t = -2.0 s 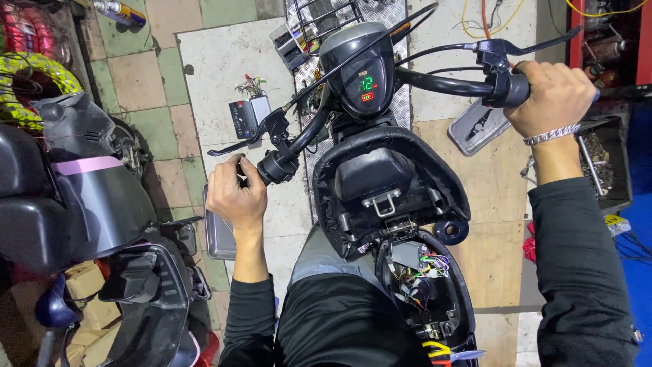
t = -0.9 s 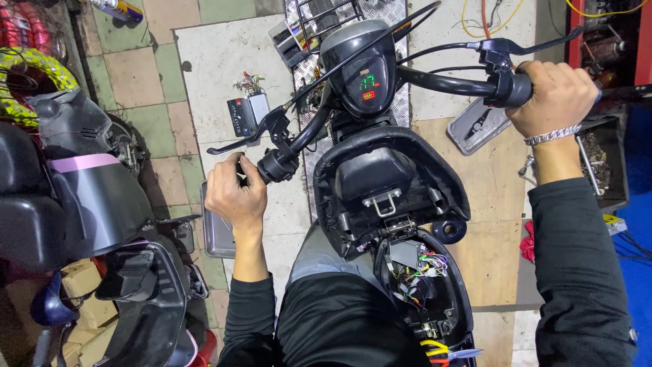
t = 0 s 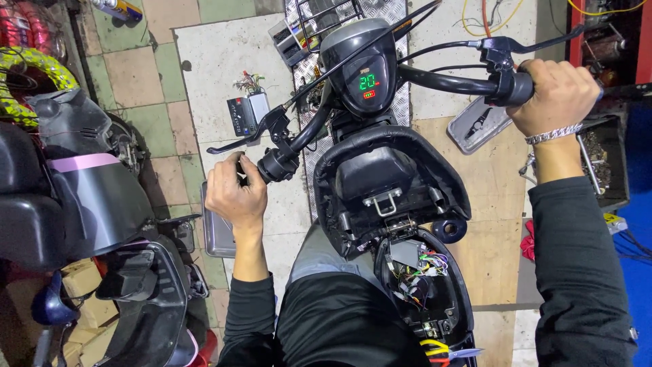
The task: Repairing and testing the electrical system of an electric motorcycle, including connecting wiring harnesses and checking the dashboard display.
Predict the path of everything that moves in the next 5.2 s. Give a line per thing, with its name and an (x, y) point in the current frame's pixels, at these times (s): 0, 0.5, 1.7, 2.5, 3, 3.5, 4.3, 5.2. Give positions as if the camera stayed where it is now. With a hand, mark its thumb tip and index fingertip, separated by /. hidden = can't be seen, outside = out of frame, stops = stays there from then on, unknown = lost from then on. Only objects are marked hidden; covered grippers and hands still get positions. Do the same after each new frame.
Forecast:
left hand: (239, 156)/(240, 155) (239, 156)/(239, 155) (239, 157)/(240, 154) (240, 157)/(241, 155) (244, 158)/(244, 155) (283, 215)/(284, 210) (422, 258)/(423, 253) (445, 276)/(447, 273)

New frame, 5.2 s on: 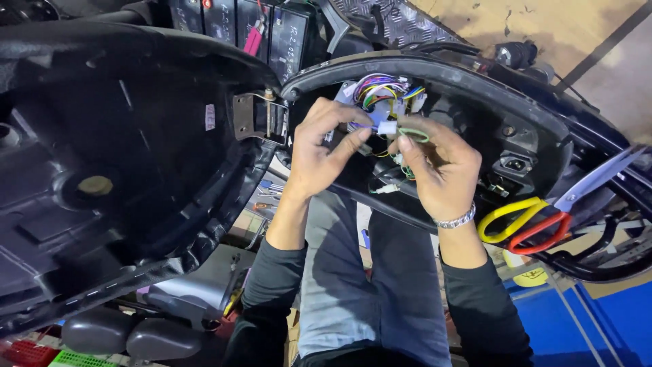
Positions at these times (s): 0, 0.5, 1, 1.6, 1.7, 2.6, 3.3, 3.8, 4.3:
white wire connector with green loop: (388, 128) (380, 149) (376, 149) (373, 150) (373, 150) (374, 148) (373, 148) (369, 147) (367, 144)
left hand: (374, 131)/(372, 120) (382, 156)/(375, 135) (381, 156)/(374, 136) (379, 159)/(373, 137) (379, 160)/(373, 136) (381, 158)/(375, 138) (379, 157)/(373, 139) (375, 153)/(369, 139) (374, 152)/(366, 137)
right hand: (402, 137)/(403, 118) (394, 151)/(402, 136) (396, 154)/(397, 153) (395, 152)/(402, 147) (395, 151)/(401, 149) (394, 147)/(391, 148) (390, 147)/(388, 145) (385, 146)/(383, 144) (378, 144)/(381, 143)

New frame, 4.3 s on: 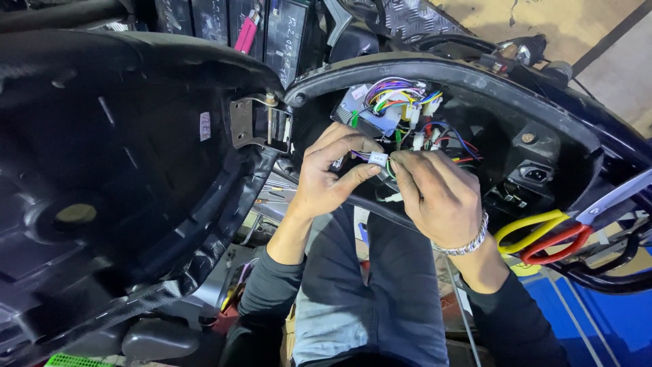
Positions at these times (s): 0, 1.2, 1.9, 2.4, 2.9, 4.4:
left hand: (385, 168)/(377, 151) (390, 172)/(385, 154) (368, 182)/(363, 150) outside outside outside
right hand: (390, 160)/(394, 158) (395, 163)/(395, 162) (459, 156)/(452, 138) unknown

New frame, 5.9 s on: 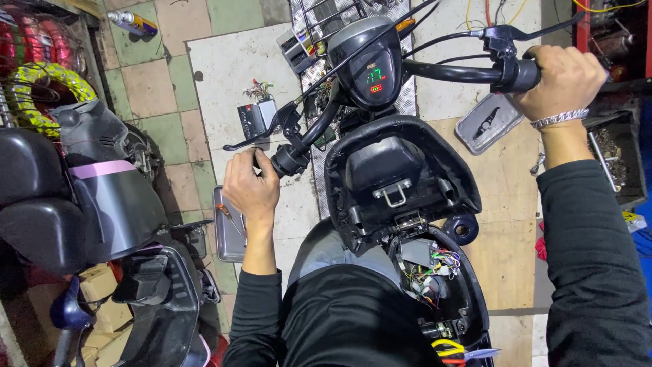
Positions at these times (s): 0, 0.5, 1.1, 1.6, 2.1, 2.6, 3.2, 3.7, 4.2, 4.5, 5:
left hand: (256, 152)/(257, 154) (256, 152)/(257, 153) (256, 152)/(257, 155) (256, 152)/(258, 155) (256, 152)/(257, 155) (256, 152)/(257, 155) (256, 152)/(257, 154) (255, 153)/(257, 156) (255, 153)/(245, 150) (253, 153)/(238, 138) (291, 156)/(255, 132)
right hand: (494, 65)/(532, 59) (493, 64)/(532, 61) (499, 62)/(531, 60) (500, 61)/(532, 61) (511, 59)/(532, 60) (499, 62)/(533, 61) (504, 61)/(533, 61) (499, 62)/(532, 63) (493, 65)/(534, 62) (511, 59)/(534, 62) (514, 59)/(535, 63)

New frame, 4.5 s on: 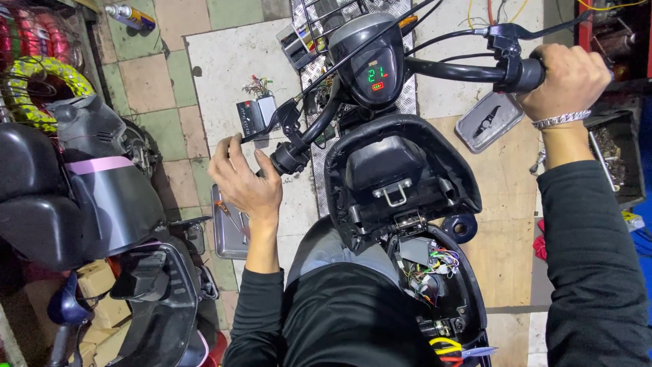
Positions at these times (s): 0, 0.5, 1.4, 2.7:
left hand: (254, 150)/(238, 135) (292, 154)/(256, 129) (307, 147)/(275, 98) (262, 153)/(260, 161)
right hand: (515, 57)/(538, 61) (518, 57)/(540, 62) (524, 58)/(538, 61) (503, 96)/(533, 65)

